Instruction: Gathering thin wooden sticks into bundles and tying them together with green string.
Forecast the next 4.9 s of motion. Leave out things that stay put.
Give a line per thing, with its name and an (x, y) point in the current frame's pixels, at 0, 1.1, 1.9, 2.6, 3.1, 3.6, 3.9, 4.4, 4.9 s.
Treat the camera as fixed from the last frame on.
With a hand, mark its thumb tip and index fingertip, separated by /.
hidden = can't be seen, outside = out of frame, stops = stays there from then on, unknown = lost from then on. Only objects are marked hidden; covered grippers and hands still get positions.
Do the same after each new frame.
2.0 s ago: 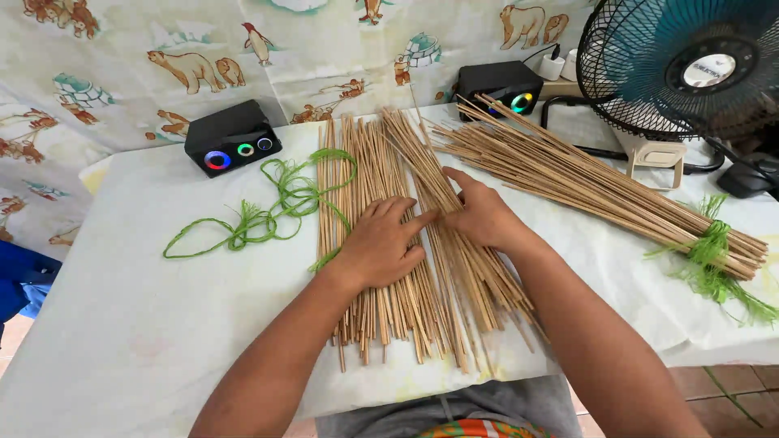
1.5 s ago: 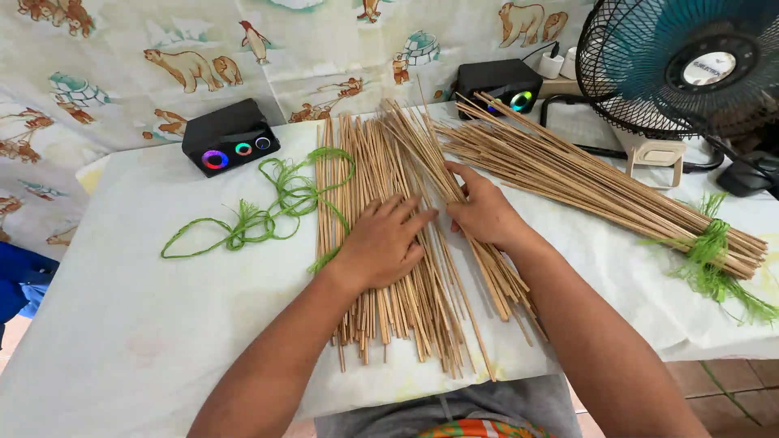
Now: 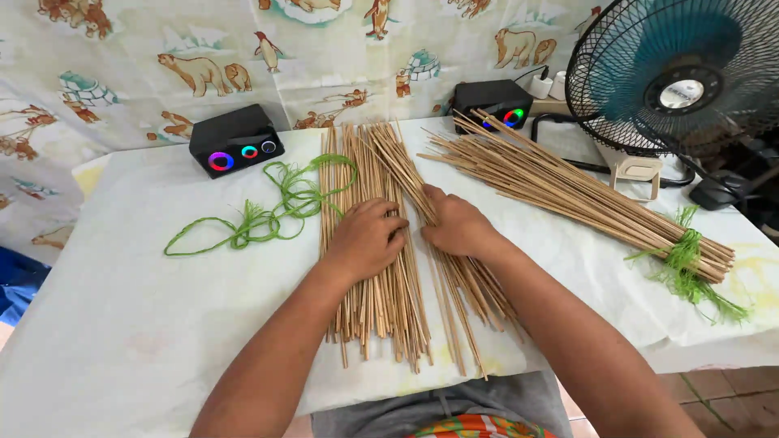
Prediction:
bundle of thin wooden sticks: (438, 225) (462, 201) (496, 112) (471, 105) (439, 83) (483, 91) (475, 88) (469, 98) (467, 97)
left hand: (401, 231)/(404, 223) (407, 233)/(401, 224) (389, 206)/(392, 197) (492, 173)/(462, 123) (495, 99)/(490, 105) (409, 190)/(393, 194) (387, 210)/(386, 221) (373, 184)/(370, 195) (361, 183)/(353, 177)
right hand: (427, 227)/(428, 189) (457, 221)/(467, 187) (481, 133)/(477, 113) (445, 197)/(442, 197) (422, 210)/(429, 209) (450, 180)/(442, 188) (447, 183)/(440, 191) stops

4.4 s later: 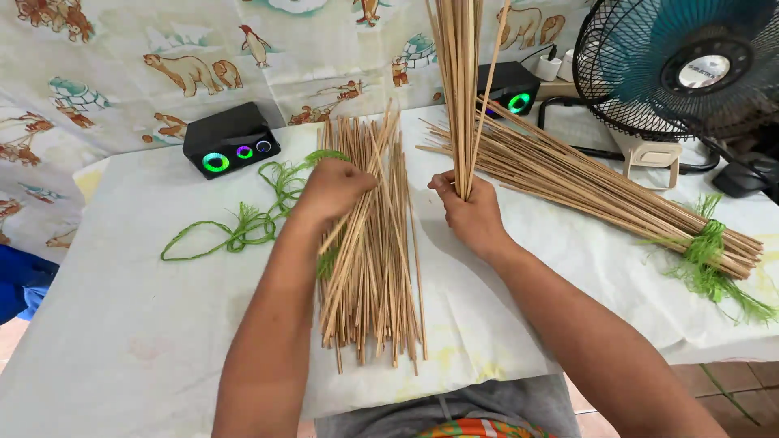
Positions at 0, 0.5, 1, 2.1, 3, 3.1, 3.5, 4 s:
bundle of thin wooden sticks: (463, 85) (461, 85) (462, 83) (441, 74) (406, 84) (401, 84) (435, 74) (444, 72)
left hand: (366, 180)/(363, 191) (351, 181)/(345, 174) (343, 133)/(354, 132) (422, 125)/(454, 138) (482, 132)/(455, 122) (462, 124)/(465, 124) (489, 147)/(483, 142) (486, 154)/(486, 153)
right hand: (439, 180)/(431, 188) (440, 183)/(431, 188) (439, 181)/(430, 187) (428, 192)/(428, 214) (425, 213)/(420, 203) (427, 211)/(424, 204) (428, 201)/(432, 203) (416, 202)/(419, 208)

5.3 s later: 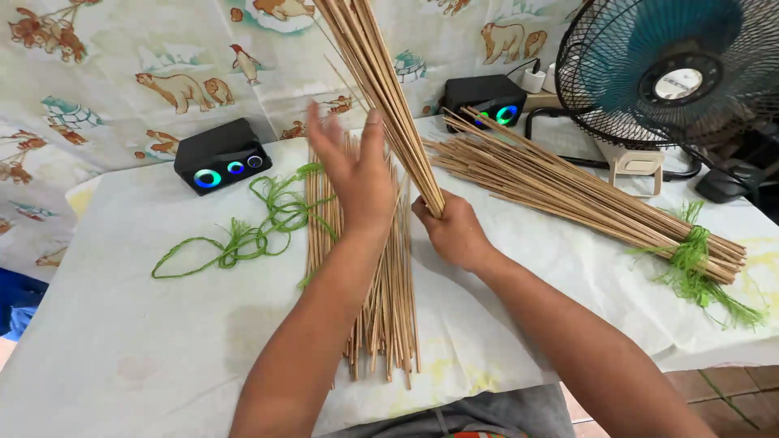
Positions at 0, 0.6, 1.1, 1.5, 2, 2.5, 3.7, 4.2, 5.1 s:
bundle of thin wooden sticks: (381, 85) (302, 161) (512, 90) (493, 94) (302, 163) (275, 251) (272, 274) (237, 298) (294, 105)
green string with frayed ends: (285, 209) (296, 211) (302, 212) (336, 168) (459, 260) (431, 236) (430, 235) (426, 201) (366, 251)
left hand: (375, 107)/(315, 104) (447, 204)/(464, 182) (295, 223)/(306, 205) (332, 153)/(336, 149) (436, 234)/(434, 231) (394, 208)/(396, 220) (397, 231)/(409, 237) (400, 250)/(402, 255) (370, 129)/(385, 124)
right hand: (423, 206)/(423, 213) (452, 228)/(458, 231) (458, 178)/(451, 201) (452, 174)/(441, 192) (454, 211)/(455, 208) (443, 209)/(426, 161) (493, 170)/(510, 127) (434, 235)/(434, 231) (391, 239)/(403, 235)

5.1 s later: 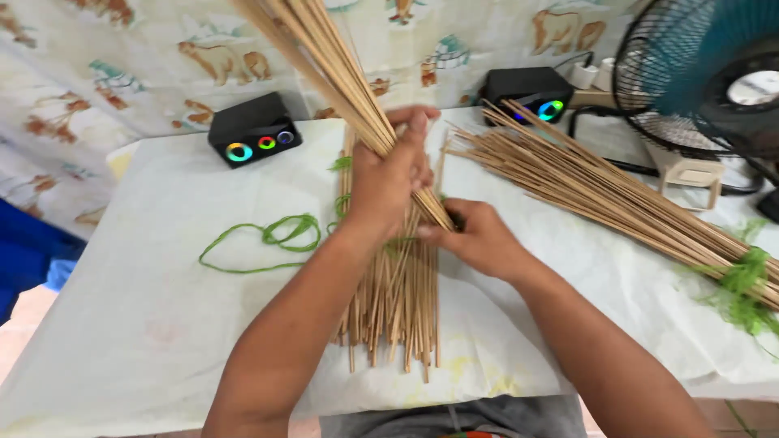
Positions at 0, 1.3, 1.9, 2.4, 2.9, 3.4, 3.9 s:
bundle of thin wooden sticks: (341, 85) (267, 76) (268, 83) (294, 87) (335, 89) (293, 199) (321, 204)
green string with frayed ends: (396, 242) (407, 244) (408, 244) (418, 242) (355, 220) (469, 213) (477, 226)
left hand: (419, 115)/(434, 112) (303, 105)/(312, 100) (303, 114)/(310, 108) (351, 91)/(377, 125) (447, 151)/(444, 173) (436, 223)/(444, 209) (430, 202)/(424, 202)
right hand: (424, 232)/(436, 229) (448, 212)/(444, 210) (443, 216)/(438, 214) (439, 217)/(438, 197) (431, 230)/(439, 230) (460, 241)/(466, 237) (577, 147)/(496, 125)

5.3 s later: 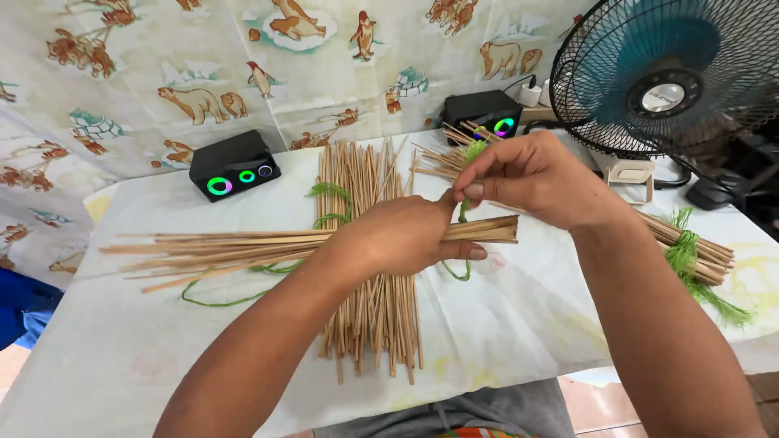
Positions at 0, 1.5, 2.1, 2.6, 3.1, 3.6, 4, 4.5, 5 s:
bundle of thin wooden sticks: (310, 243) (308, 244) (260, 241) (305, 229) (340, 257) (292, 231) (282, 239) (322, 262) (412, 284)
green string with frayed ends: (464, 231) (455, 252) (437, 239) (455, 244) (477, 262) (445, 202) (435, 201) (451, 200) (471, 163)
left hand: (484, 248)/(448, 213) (426, 246)/(414, 272) (402, 229)/(412, 221) (421, 244)/(424, 254) (428, 230)/(428, 254) (413, 223)/(416, 237) (406, 222)/(408, 227) (463, 218)/(443, 205) (456, 147)/(476, 148)
right hand: (465, 196)/(457, 185) (460, 222)/(453, 220) (463, 266)/(446, 266) (492, 249)/(482, 249) (477, 238)/(468, 238) (463, 284)/(451, 280) (451, 274)/(445, 273) (459, 222)/(462, 241) (499, 145)/(489, 163)

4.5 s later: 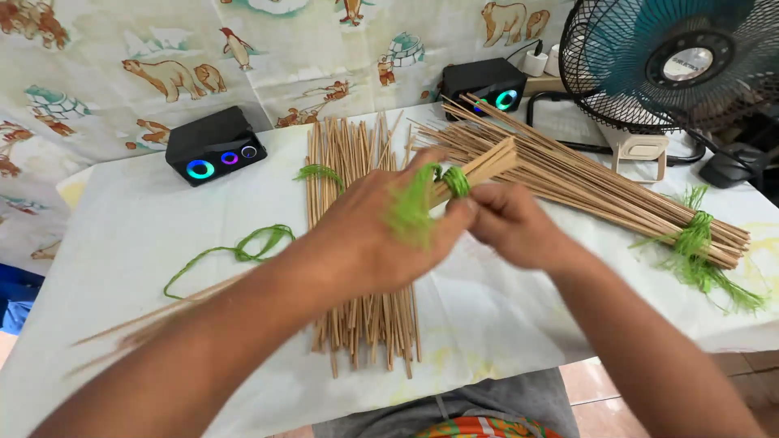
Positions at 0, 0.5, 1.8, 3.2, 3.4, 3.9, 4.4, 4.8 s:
bundle of thin wooden sticks: (310, 255) (411, 276) (392, 306) (390, 305) (390, 306) (390, 306) (402, 299) (401, 298)
green string with frayed ends: (454, 183) (478, 140) (405, 172) (420, 179) (422, 177) (421, 176) (432, 170) (423, 167)
left hand: (468, 204)/(445, 188) (461, 122)/(482, 121) (409, 166)/(403, 185) (409, 175)/(419, 177) (412, 175)/(420, 174) (417, 185)/(420, 172) (423, 176)/(425, 165) (415, 173)/(422, 166)
right hand: (463, 206)/(466, 227) (511, 119)/(498, 140) (411, 182)/(408, 167) (416, 164)/(419, 174) (421, 158)/(423, 168) (425, 157)/(428, 163) (430, 150)/(432, 157) (436, 171)/(428, 128)

